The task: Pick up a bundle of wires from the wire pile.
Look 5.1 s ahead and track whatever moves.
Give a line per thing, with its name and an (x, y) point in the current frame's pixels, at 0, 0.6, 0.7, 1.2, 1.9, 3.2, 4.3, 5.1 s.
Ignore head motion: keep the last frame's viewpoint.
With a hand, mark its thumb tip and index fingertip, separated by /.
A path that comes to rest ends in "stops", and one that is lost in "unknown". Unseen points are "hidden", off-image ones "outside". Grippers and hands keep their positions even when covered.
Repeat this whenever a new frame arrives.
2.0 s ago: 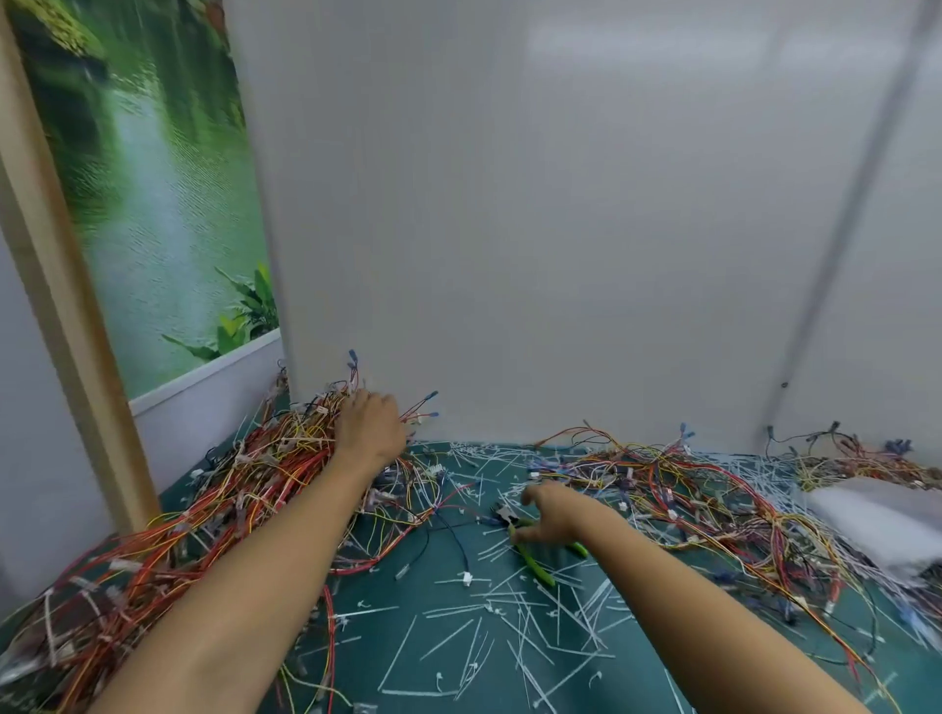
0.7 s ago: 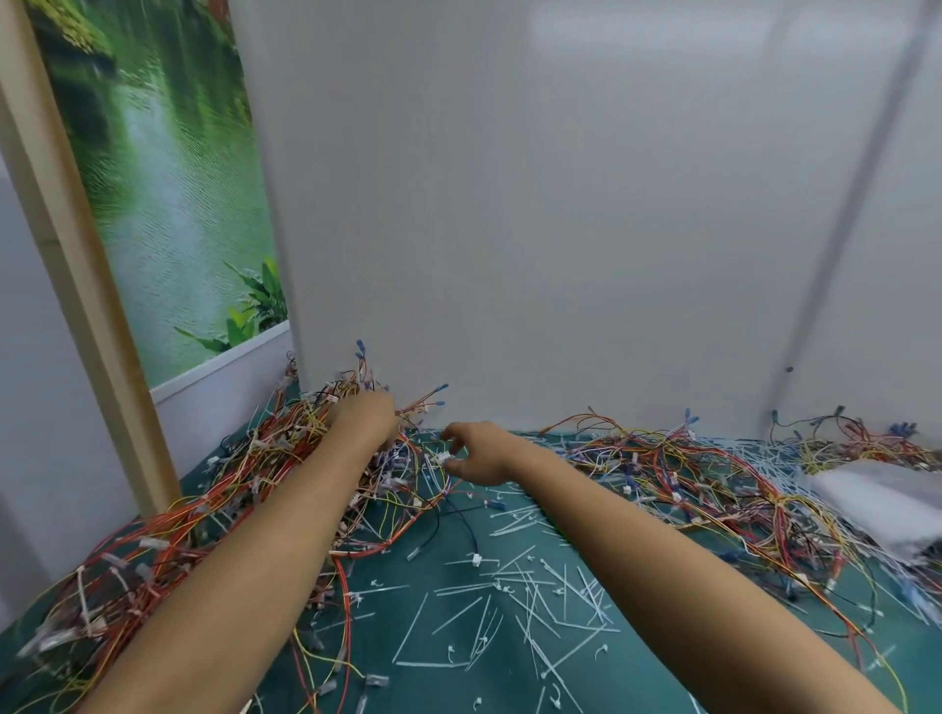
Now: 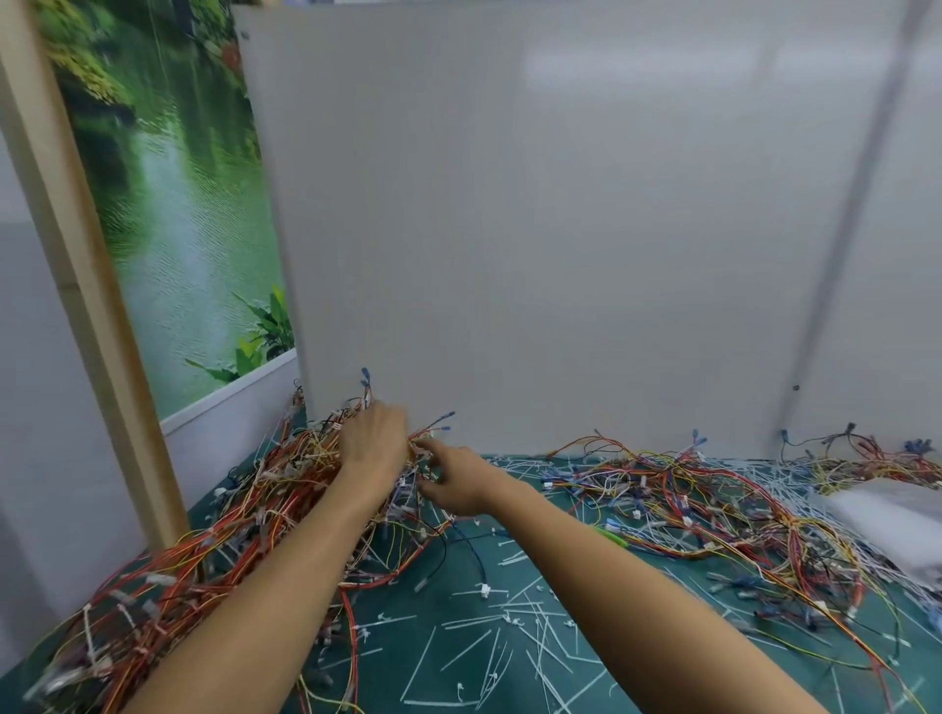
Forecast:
red and multicolored wire bundle: hidden (448, 452) (448, 461) (421, 430) (402, 483) (629, 398) (574, 472) (550, 478)
left hand: (383, 432)/(386, 431) (426, 482)/(411, 467) (414, 497)/(388, 493) (412, 420)/(412, 419) (392, 440)/(389, 447) (400, 418)/(398, 423) (543, 464)/(550, 476) (547, 490)/(559, 499)
right hand: (420, 483)/(419, 435) (466, 448)/(466, 473) (467, 458)/(465, 476) (455, 454)/(459, 456) (413, 486)/(408, 486) (648, 368)/(649, 357) (603, 426)/(575, 423) (621, 432)/(598, 432)

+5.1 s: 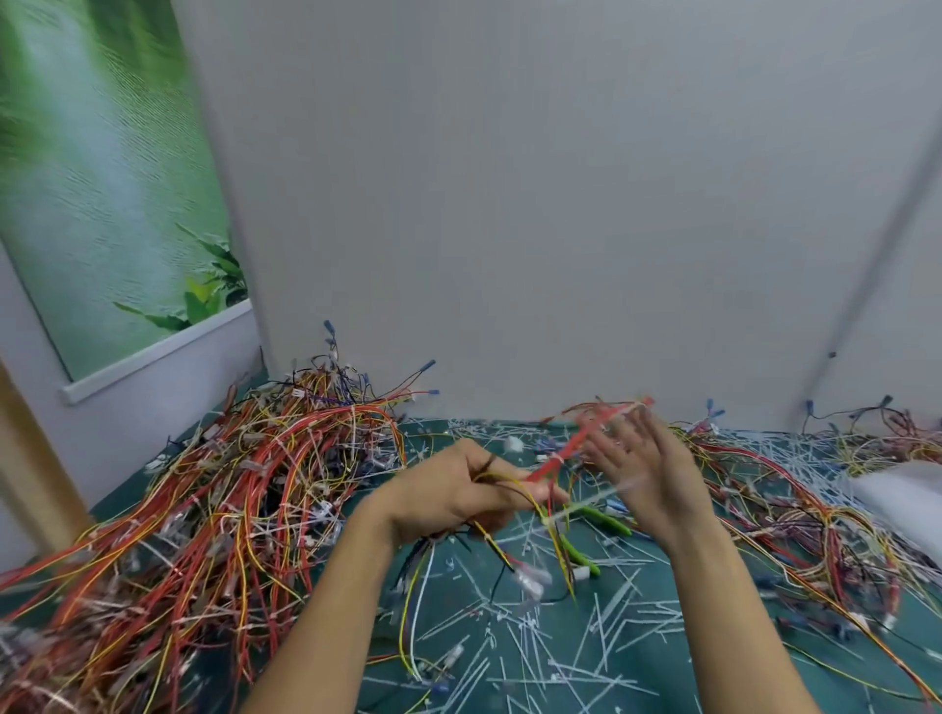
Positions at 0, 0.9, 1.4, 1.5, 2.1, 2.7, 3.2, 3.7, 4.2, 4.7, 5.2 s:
red and multicolored wire bundle: (548, 464) (506, 388) (528, 375) (526, 372) (508, 373) (545, 386) (555, 379) (543, 370) (506, 341) (530, 356) (530, 432)
left hand: (545, 489)/(559, 498) (479, 397)/(519, 408) (471, 394)/(501, 401) (479, 391)/(503, 404) (464, 424)/(483, 439) (486, 391)/(501, 429) (470, 380)/(485, 371) (491, 384)/(505, 387) (454, 387)/(460, 366) (476, 398)/(478, 367) (432, 380)/(437, 362)
right hand: (636, 407)/(607, 405) (534, 434)/(562, 392) (571, 422)/(596, 378) (561, 424)/(592, 380) (541, 444)/(570, 378) (565, 420)/(602, 382) (575, 420)/(600, 393) (564, 406)/(597, 378) (596, 395)/(595, 383) (610, 398)/(603, 381) (647, 409)/(629, 361)

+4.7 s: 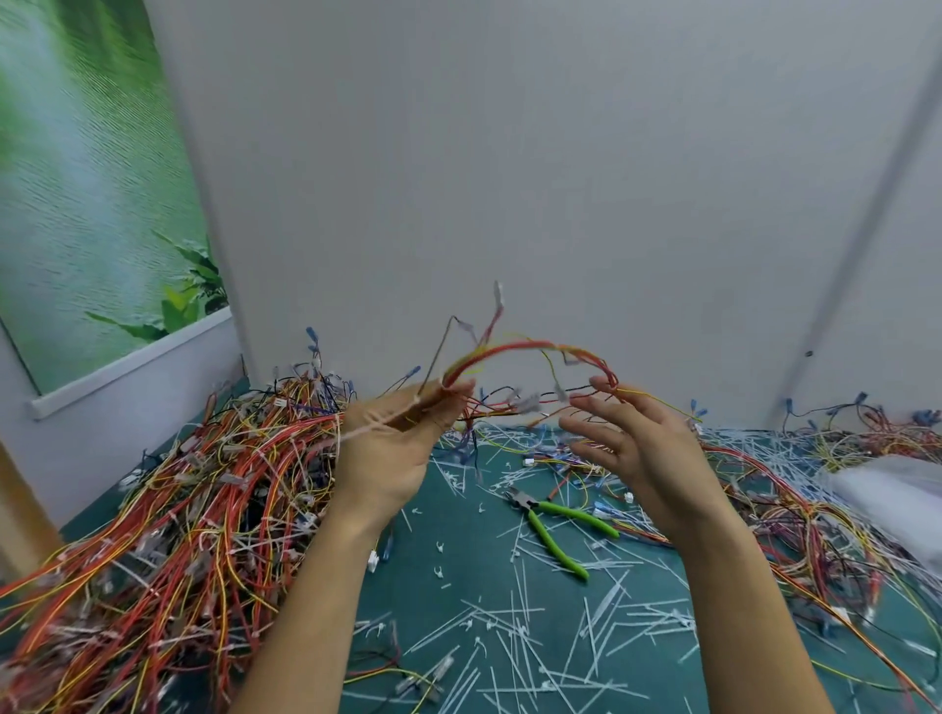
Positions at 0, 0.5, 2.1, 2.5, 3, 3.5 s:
red and multicolored wire bundle: (515, 361) (517, 437) (509, 419) (509, 409) (506, 423) (499, 418)
left hand: (462, 404)/(463, 373) (416, 387)/(422, 368) (489, 444)/(515, 399) (480, 437)/(509, 406) (479, 519)/(394, 458) (433, 396)/(430, 389)
right hand: (596, 401)/(588, 384) (632, 412)/(614, 364) (610, 387)/(631, 346) (607, 387)/(630, 350) (595, 390)/(620, 351) (633, 394)/(641, 381)

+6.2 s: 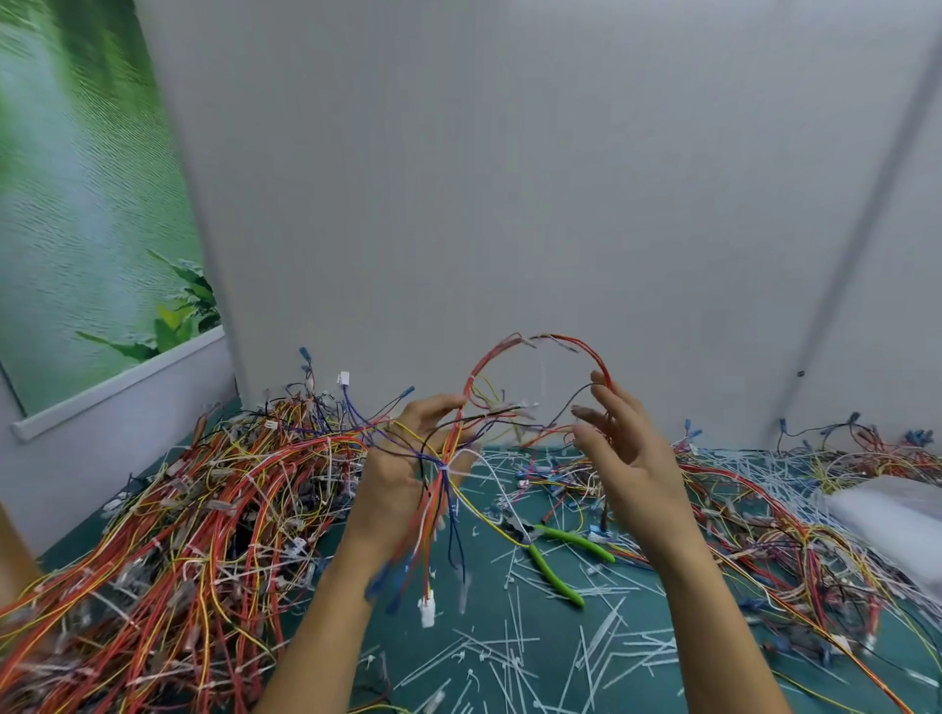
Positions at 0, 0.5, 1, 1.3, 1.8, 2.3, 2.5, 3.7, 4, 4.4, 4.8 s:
red and multicolored wire bundle: (493, 375) (481, 433) (485, 433) (487, 437) (492, 424) (490, 369) (489, 352) (487, 399) (494, 482) (491, 522) (491, 580)
left hand: (470, 447)/(465, 401) (401, 433)/(422, 427) (339, 441)/(365, 423) (338, 438)/(361, 417) (297, 396)/(367, 392) (406, 411)/(406, 368) (448, 439)/(436, 384) (445, 420)/(443, 404) (413, 411)/(432, 404) (370, 416)/(384, 410) (393, 429)/(411, 426)
right hand: (580, 425)/(586, 384) (623, 424)/(580, 424) (668, 426)/(604, 417) (672, 431)/(602, 423) (676, 408)/(616, 401) (617, 449)/(601, 391) (594, 466)/(585, 435) (584, 423)/(580, 388) (622, 407)/(608, 438) (636, 451)/(637, 499) (640, 533)/(646, 568)

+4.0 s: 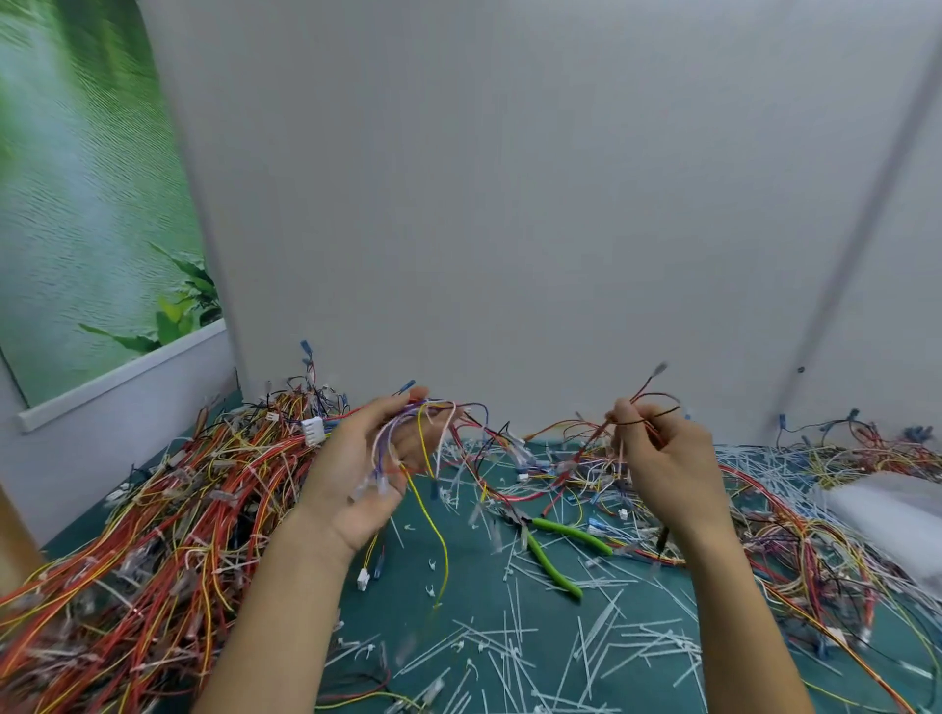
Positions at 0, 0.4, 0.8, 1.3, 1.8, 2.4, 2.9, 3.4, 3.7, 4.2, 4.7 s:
red and multicolored wire bundle: (493, 474) (490, 514) (490, 571) (501, 572) (499, 563) (495, 556) (480, 558) (464, 583) (464, 590) (476, 592) (473, 594)
left hand: (413, 403)/(432, 396) (371, 408)/(384, 403) (393, 422)/(411, 419) (429, 439)/(430, 447) (454, 431)/(477, 444) (478, 452)/(462, 456) (417, 396)/(401, 373) (430, 438)/(417, 403) (462, 463)/(463, 456) (487, 481)/(499, 484) (462, 457)/(466, 465)
right hand: (621, 401)/(607, 432) (635, 445)/(635, 492) (638, 526)/(644, 561) (663, 510)/(646, 441) (502, 498)/(473, 461) (511, 456)/(513, 444) (492, 451)/(516, 436) (439, 514)/(449, 480) (452, 487)/(446, 460) (528, 438)/(511, 451) (526, 520)/(558, 494)

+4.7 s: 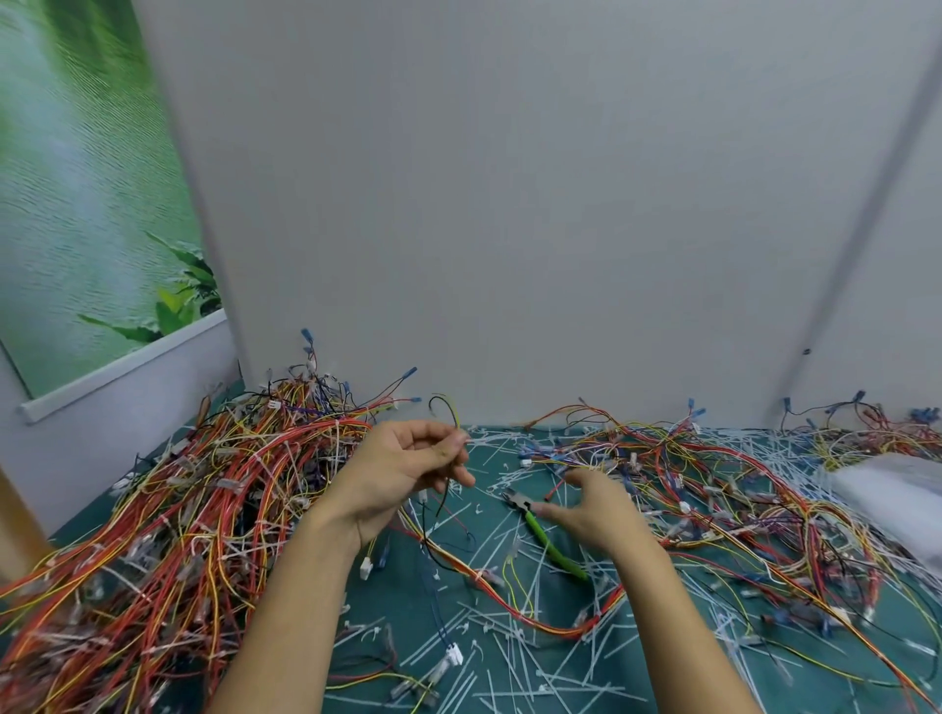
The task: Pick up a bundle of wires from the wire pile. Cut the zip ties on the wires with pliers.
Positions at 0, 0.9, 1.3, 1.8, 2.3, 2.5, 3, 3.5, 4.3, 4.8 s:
red and multicolored wire bundle: (477, 577) (483, 573) (483, 561) (480, 552) (478, 554) (478, 554) (478, 558) stops
green-handled cutting pliers: (545, 530) (570, 434) (570, 426) (500, 446) (492, 443) (489, 438) (494, 445) (491, 439) (483, 437) (481, 440)
left hand: (464, 442)/(468, 450) (459, 430)/(466, 441) (444, 401)/(449, 405) (424, 387)/(419, 385) (435, 389)/(430, 389) (442, 389)/(440, 391) (443, 399)/(444, 391) (449, 398)/(449, 391) (450, 399)/(455, 397) (451, 399)/(457, 396)
right hand: (530, 504)/(562, 479) (559, 431)/(566, 449) (565, 412)/(535, 429) (499, 491)/(487, 445) (486, 476)/(477, 440) (485, 467)/(474, 442) (487, 466)/(473, 457) (492, 457)/(469, 464) (464, 447)/(478, 477) (452, 458)/(463, 466)

